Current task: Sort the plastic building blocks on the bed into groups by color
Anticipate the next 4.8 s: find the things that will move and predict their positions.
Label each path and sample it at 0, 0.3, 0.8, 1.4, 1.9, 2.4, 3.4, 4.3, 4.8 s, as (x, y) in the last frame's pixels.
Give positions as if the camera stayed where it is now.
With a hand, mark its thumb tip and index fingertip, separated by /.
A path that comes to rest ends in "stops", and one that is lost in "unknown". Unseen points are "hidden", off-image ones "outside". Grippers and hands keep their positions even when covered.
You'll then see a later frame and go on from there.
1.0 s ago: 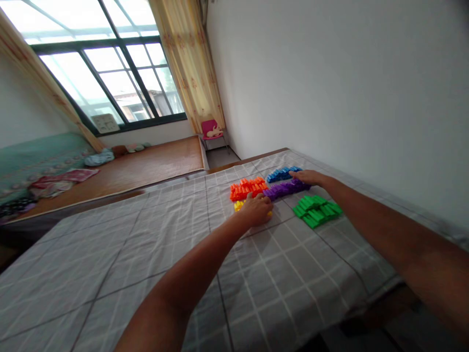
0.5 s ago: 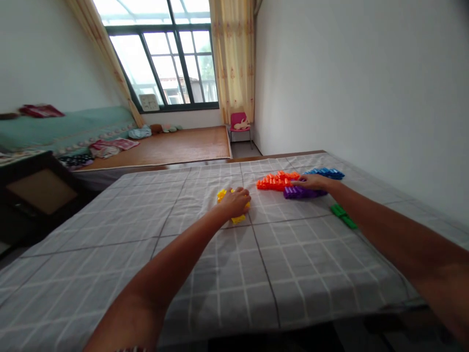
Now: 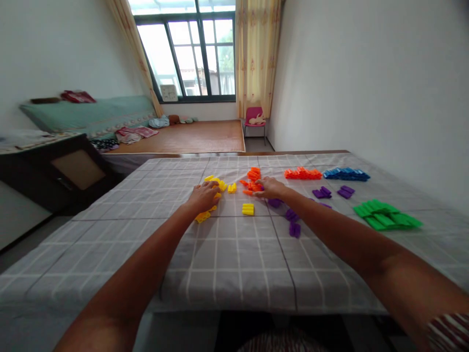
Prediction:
pile of colorful plastic blocks: (245, 196) (236, 194) (247, 195) (242, 197) (215, 195) (205, 197) (205, 197) (234, 197) (236, 195)
left hand: (220, 198)/(222, 192) (206, 190)/(209, 183) (325, 232)/(334, 223) (269, 213)/(270, 210) (212, 198)/(212, 196) (317, 231)/(326, 225) (303, 178)/(307, 167) (224, 182)/(227, 177) (311, 226)/(319, 217)
right hand: (253, 195)/(255, 185) (254, 183)/(250, 174) (383, 199)/(383, 192) (280, 192)/(282, 186) (240, 176)/(232, 175) (369, 198)/(355, 196) unknown

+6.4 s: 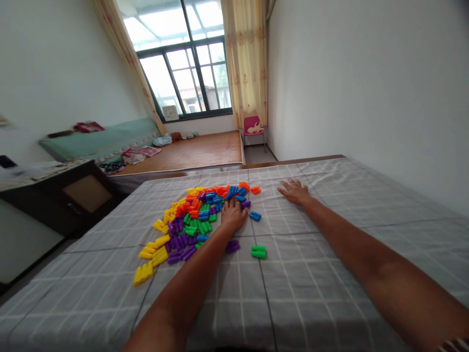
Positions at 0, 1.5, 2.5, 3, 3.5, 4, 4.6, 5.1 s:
pile of colorful plastic blocks: (199, 217) (202, 204) (197, 206) (206, 213) (202, 217) (201, 219) (215, 221) (217, 226)
left hand: (246, 209)/(239, 202) (243, 208)/(240, 203) (212, 231)/(218, 229) (195, 189)/(195, 192) (178, 175)/(191, 176) (173, 188)/(178, 191) (214, 207)/(217, 203) unknown
right hand: (280, 189)/(282, 182) (273, 198)/(272, 191) (228, 222)/(224, 215) (218, 189)/(222, 186) (196, 209)/(195, 196) (230, 191)/(230, 190) (229, 192)/(231, 196) (234, 187)/(232, 198)

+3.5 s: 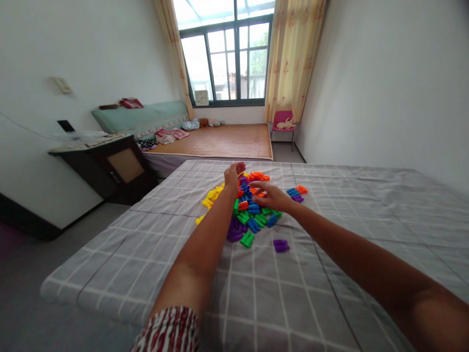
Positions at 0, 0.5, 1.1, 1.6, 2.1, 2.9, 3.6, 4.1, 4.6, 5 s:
pile of colorful plastic blocks: (245, 207) (241, 209) (257, 214) (260, 221) (268, 222) (273, 224) (293, 234) (288, 236) (287, 236) (291, 234)
left hand: (233, 161)/(243, 163) (223, 173)/(226, 177) (269, 200)/(269, 196) unknown
right hand: (254, 199)/(250, 185) (284, 186)/(281, 186) (283, 187)/(278, 191) (293, 183)/(283, 194) (293, 183)/(287, 192) (295, 184)/(288, 193) (301, 179)/(292, 187) (302, 175)/(291, 178) (299, 179)/(289, 184) (303, 184)/(294, 191)

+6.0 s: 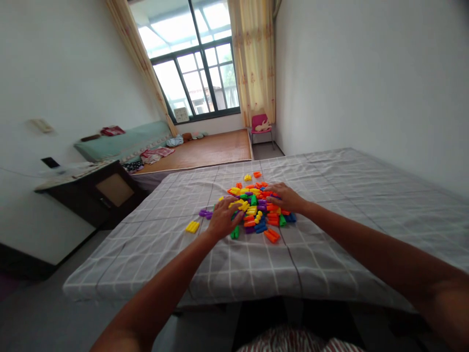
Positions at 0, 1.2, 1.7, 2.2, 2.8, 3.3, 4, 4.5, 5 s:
pile of colorful plastic blocks: (253, 206) (248, 204) (250, 206) (250, 206) (246, 203) (241, 200) (237, 199) (236, 202) (236, 202)
left hand: (243, 217)/(244, 208) (232, 204)/(235, 204) (229, 177)/(230, 176) (231, 176)/(229, 173) (274, 237)/(283, 230) (228, 207)/(233, 203) (247, 219)/(252, 217) (273, 226)/(277, 224) unknown
right hand: (267, 201)/(263, 195) (262, 185)/(258, 186) (268, 171)/(269, 169) (265, 171)/(265, 167) (268, 190)/(268, 189) (266, 195)/(262, 184) (260, 199)/(254, 193) (272, 206)/(268, 200) (268, 217)/(258, 195)

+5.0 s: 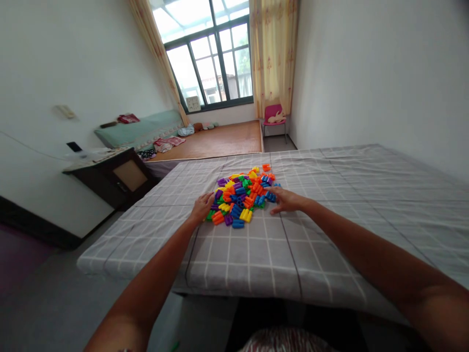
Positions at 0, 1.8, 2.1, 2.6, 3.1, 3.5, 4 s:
pile of colorful plastic blocks: (240, 196) (255, 199) (254, 199) (254, 189) (249, 192) (247, 192) (242, 191)
right hand: (272, 214)/(263, 190) (276, 183)/(273, 181) (280, 185)/(276, 184) (285, 184)/(280, 184) (280, 192)/(277, 191) (280, 190)/(280, 187) (264, 189)/(259, 182)

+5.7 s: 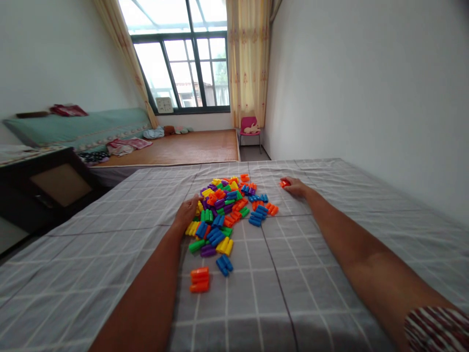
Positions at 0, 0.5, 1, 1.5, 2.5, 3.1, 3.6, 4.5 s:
orange plastic block: hidden hidden hidden (238, 207) (300, 187) (296, 184) stops
orange plastic block: (272, 209) (272, 209) (272, 209) (272, 209) (272, 209) (272, 209) (272, 209) (293, 197)

